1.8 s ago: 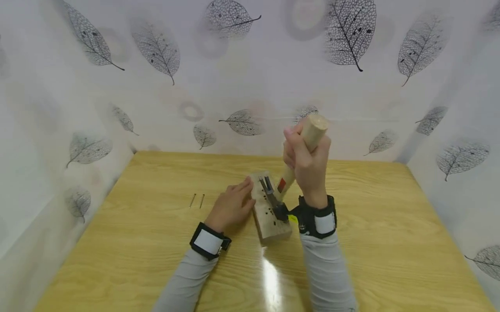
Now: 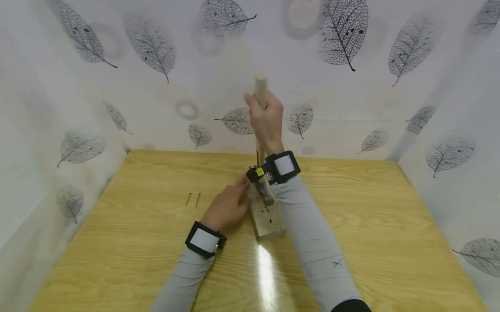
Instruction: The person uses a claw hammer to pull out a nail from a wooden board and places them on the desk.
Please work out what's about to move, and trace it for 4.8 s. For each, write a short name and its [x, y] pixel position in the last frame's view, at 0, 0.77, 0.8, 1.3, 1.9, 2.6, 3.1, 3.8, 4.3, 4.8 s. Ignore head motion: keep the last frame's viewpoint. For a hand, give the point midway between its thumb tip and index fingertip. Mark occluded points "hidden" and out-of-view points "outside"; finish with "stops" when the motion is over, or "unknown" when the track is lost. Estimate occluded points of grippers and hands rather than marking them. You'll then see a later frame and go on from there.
claw hammer with wooden handle: [262, 146] [297, 172] [297, 174] [302, 182] [322, 198] [331, 209] [328, 209] stops
small metal nail: hidden hidden hidden hidden hidden [268, 201] [265, 196] [205, 196] [208, 199] [209, 202]
left hand: [249, 190] [250, 190] [250, 190] [248, 188] [263, 188] [268, 209] [261, 197] [206, 191] [206, 199] [203, 193]
right hand: [248, 99] [313, 150] [314, 153] [317, 169] [345, 175] [350, 179] [344, 180] [339, 174] stops

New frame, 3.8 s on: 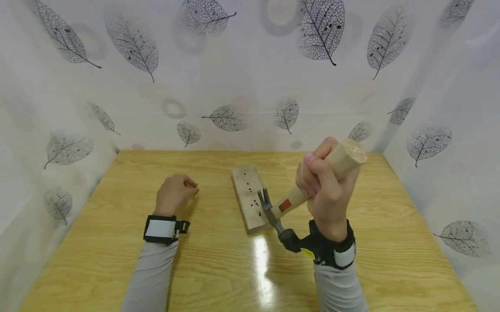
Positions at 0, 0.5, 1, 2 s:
claw hammer with wooden handle: [300, 194] [302, 195] [303, 195] [347, 197]
left hand: [196, 188] [196, 196] [192, 190] [201, 178]
right hand: [312, 164] [313, 164] [314, 163] [358, 146]

